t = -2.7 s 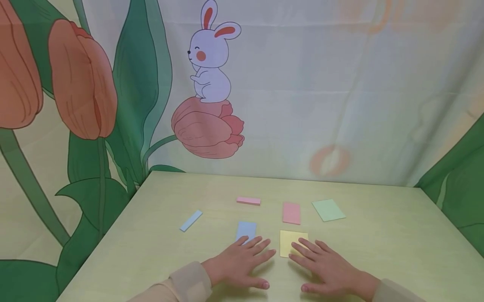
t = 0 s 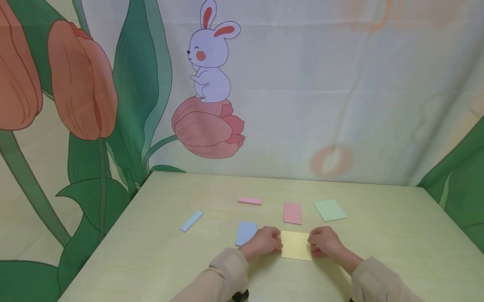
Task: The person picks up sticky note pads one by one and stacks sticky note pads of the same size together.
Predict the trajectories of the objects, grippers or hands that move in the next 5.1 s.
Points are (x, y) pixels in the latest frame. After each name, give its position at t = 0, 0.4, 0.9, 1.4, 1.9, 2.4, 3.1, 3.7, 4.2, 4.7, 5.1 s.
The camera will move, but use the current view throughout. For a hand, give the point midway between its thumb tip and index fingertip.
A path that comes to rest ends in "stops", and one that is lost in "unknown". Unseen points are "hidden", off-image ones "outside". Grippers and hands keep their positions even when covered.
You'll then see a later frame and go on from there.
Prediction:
yellow square sticky note pad: (296, 246) (294, 247) (292, 251) (289, 255) (288, 257) stops
left hand: (272, 232) (270, 236) (270, 237) (266, 238) (265, 240) (264, 241) (265, 240) (265, 238) (274, 232) (286, 230) (291, 228)
right hand: (297, 229) (296, 232) (295, 235) (291, 238) (290, 239) (290, 240) (290, 239) (294, 237) (300, 232) (305, 226) (309, 222)

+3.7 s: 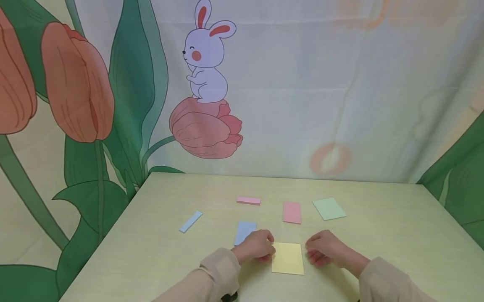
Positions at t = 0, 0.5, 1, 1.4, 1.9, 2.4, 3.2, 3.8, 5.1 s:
left hand: (264, 238) (273, 231) (285, 230) (290, 228) (295, 227) (299, 227) (304, 222) (305, 219) (309, 214)
right hand: (293, 237) (300, 231) (304, 225) (309, 221) (313, 217) (315, 213) (320, 206) (324, 203) (327, 203)

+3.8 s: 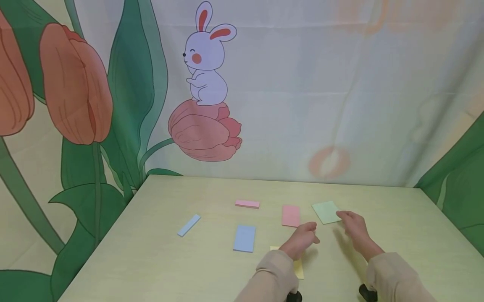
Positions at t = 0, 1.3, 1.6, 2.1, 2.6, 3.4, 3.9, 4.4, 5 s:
green square sticky note pad: (327, 212) (327, 212) (327, 212) (327, 213) (327, 216) (327, 225) (327, 229) stops
left hand: (304, 223) (308, 218) (310, 218) (312, 218) (312, 220) (314, 229) (318, 234) (307, 226) (296, 219)
right hand: (323, 206) (326, 206) (326, 207) (326, 207) (328, 208) (329, 214) (329, 217) stops

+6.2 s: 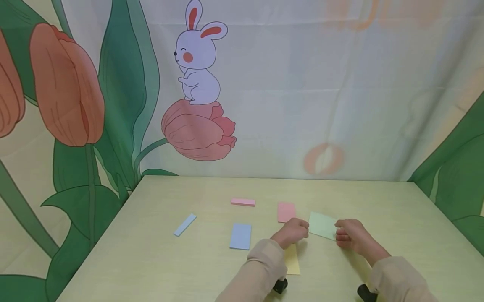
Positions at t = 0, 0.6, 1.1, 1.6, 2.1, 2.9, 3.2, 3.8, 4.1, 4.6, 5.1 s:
left hand: (296, 221) (296, 227) (298, 229) (296, 229) (271, 225) (253, 234) (255, 237) (257, 235) stops
right hand: (323, 217) (320, 218) (318, 218) (316, 222) (314, 228) (306, 233) (304, 233) (303, 232) (303, 232) (307, 233) (310, 233)

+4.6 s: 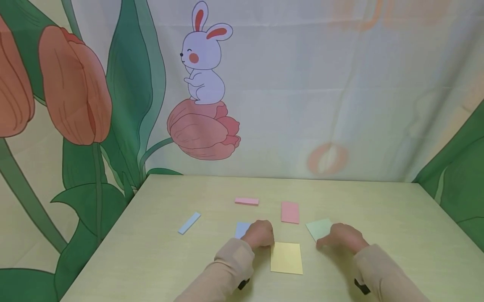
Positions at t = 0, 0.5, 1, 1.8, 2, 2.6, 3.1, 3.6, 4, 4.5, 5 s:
green square sticky note pad: (321, 232) (322, 232) (324, 233) (325, 235) (325, 235) (324, 233) (320, 232) (313, 232) (306, 235) (298, 242) (291, 250)
right hand: (311, 232) (313, 232) (316, 234) (315, 232) (315, 232) (315, 233) (312, 231) (306, 227) (300, 228) (292, 234) (287, 241)

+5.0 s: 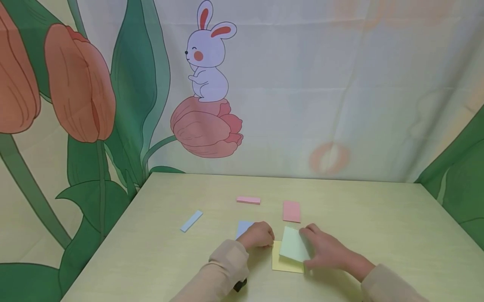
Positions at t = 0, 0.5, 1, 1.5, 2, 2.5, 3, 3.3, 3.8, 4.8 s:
green square sticky note pad: (295, 245) (292, 249) (291, 252) stops
right hand: (290, 236) (287, 239) (286, 242) (284, 243) stops

